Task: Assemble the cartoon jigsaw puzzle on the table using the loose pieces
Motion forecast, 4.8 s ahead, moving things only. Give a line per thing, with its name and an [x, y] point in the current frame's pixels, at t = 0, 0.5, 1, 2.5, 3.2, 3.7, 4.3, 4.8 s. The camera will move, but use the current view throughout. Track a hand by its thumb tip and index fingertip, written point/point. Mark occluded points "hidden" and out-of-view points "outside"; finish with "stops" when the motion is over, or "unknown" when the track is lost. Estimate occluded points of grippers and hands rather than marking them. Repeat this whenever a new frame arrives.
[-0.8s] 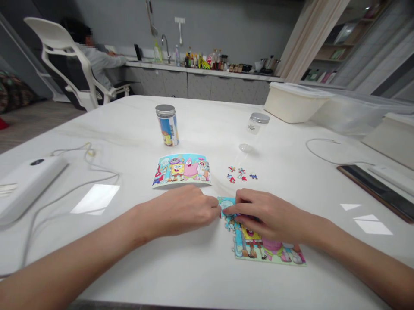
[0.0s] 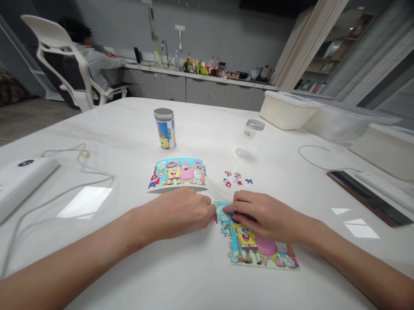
red and blue puzzle piece: [227, 183] [227, 183] [228, 185] [227, 189] [229, 190] [227, 190] [235, 190] [235, 195]
right hand: [235, 215]/[226, 215] [240, 203]/[226, 199] [234, 204]/[223, 192] [237, 202]/[224, 200] [239, 201]/[228, 202] [236, 205]/[223, 200] [241, 191]/[236, 192] [240, 197]/[233, 198]

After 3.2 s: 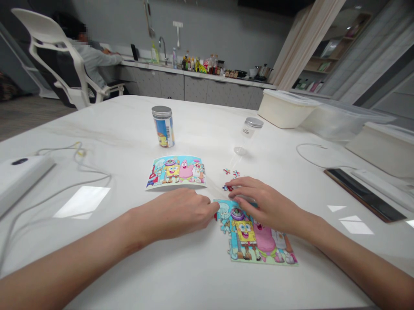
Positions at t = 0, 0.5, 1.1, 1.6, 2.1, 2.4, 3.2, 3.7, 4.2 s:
red and blue puzzle piece: [228, 188] [226, 188] [233, 188] [234, 194] [232, 207] [230, 210] [232, 212] [228, 228] [213, 239]
left hand: [205, 212]/[203, 216] [207, 213]/[204, 215] [206, 213]/[202, 216] [206, 213]/[205, 213] [230, 208]/[228, 211] [230, 207]/[226, 215] [229, 215]/[224, 221] [229, 230]/[218, 238] [211, 236]/[202, 239]
right hand: [238, 199]/[226, 200] [235, 203]/[222, 198] [239, 189]/[235, 190] [239, 195]/[232, 196] [231, 214]/[235, 202] [231, 215]/[234, 203] [235, 208]/[229, 210] [228, 217]/[228, 213] [230, 211]/[227, 210]

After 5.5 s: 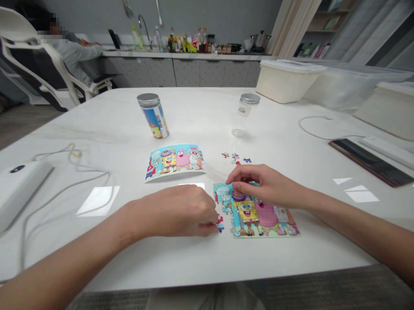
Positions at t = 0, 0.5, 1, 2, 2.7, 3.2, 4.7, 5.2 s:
red and blue puzzle piece: [220, 224] [216, 221] [217, 218] [216, 209] [214, 209] [216, 211] [192, 205] [192, 205]
left hand: [211, 227]/[198, 231] [212, 226]/[208, 226] [210, 220]/[211, 222] [211, 211]/[212, 215] [207, 209]/[209, 212] [207, 213]/[214, 214] unknown
right hand: [232, 187]/[228, 189] [232, 187]/[228, 189] [232, 187]/[228, 188] [232, 190]/[228, 192] [232, 191]/[227, 193] [232, 191]/[228, 193] [248, 156]/[243, 157] [241, 162]/[233, 157]

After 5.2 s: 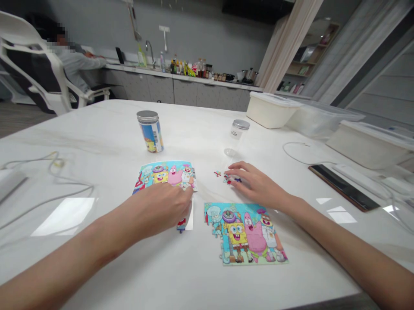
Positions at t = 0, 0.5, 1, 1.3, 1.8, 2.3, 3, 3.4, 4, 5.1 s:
red, white and teal puzzle piece: [217, 174] [217, 174] [217, 174] [217, 174] [217, 174] [217, 174] [217, 174] [217, 174] [221, 174] [228, 196]
puzzle piece with bright red patch: [228, 182] [228, 182] [230, 182] [231, 183] [232, 184] [233, 184] [234, 185] [235, 190] stops
left hand: [182, 201]/[186, 196] [187, 205]/[188, 203] [189, 207]/[188, 208] [190, 208]/[188, 209] [190, 207]/[187, 209] [189, 208]/[187, 210] [189, 208]/[188, 209] [189, 208]/[188, 209] [190, 208]/[189, 208] [206, 207]/[204, 206]
right hand: [233, 182]/[225, 176] [235, 177]/[228, 172] [232, 185]/[230, 184] [234, 186]/[230, 185] [234, 185]/[226, 177] [234, 179]/[228, 181] [238, 186]/[234, 187] [236, 182]/[226, 177] [231, 185]/[219, 180] [228, 193]/[227, 181]

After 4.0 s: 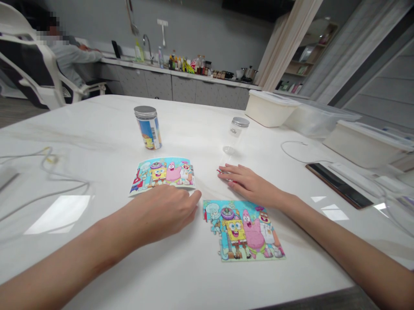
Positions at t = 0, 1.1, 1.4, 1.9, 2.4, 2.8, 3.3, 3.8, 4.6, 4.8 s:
red, white and teal puzzle piece: [219, 171] [227, 193] [223, 211] [212, 224] [209, 228] stops
left hand: [188, 205]/[187, 205] [205, 204]/[203, 203] [219, 211]/[215, 222] [210, 220]/[208, 228] [203, 223]/[204, 230] [201, 228]/[207, 230] [195, 240]/[192, 244] [195, 241]/[194, 244] [201, 230]/[201, 230] [201, 232]/[201, 236]
right hand: [229, 183]/[217, 177] [227, 190]/[226, 179] [225, 207]/[223, 193] [222, 201]/[221, 201] [222, 210]/[218, 214] [224, 215]/[215, 220] [226, 224]/[219, 233] [226, 225]/[220, 234] [226, 226]/[231, 238] [226, 227]/[231, 240]

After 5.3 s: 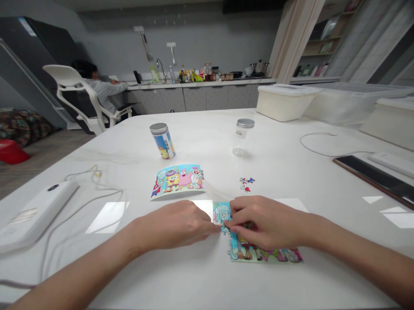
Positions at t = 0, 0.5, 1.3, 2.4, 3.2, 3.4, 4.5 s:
left hand: [210, 231]/[212, 236] [207, 230]/[210, 238] [201, 215]/[199, 216] [188, 226]/[190, 223] [187, 227]/[193, 224] [187, 228]/[194, 224] [212, 252]/[206, 253]
right hand: [237, 229]/[244, 241] [236, 229]/[243, 240] [247, 182]/[236, 184] [247, 192]/[250, 191] [248, 194]/[248, 192] [248, 193]/[248, 193] [243, 210]/[240, 214]

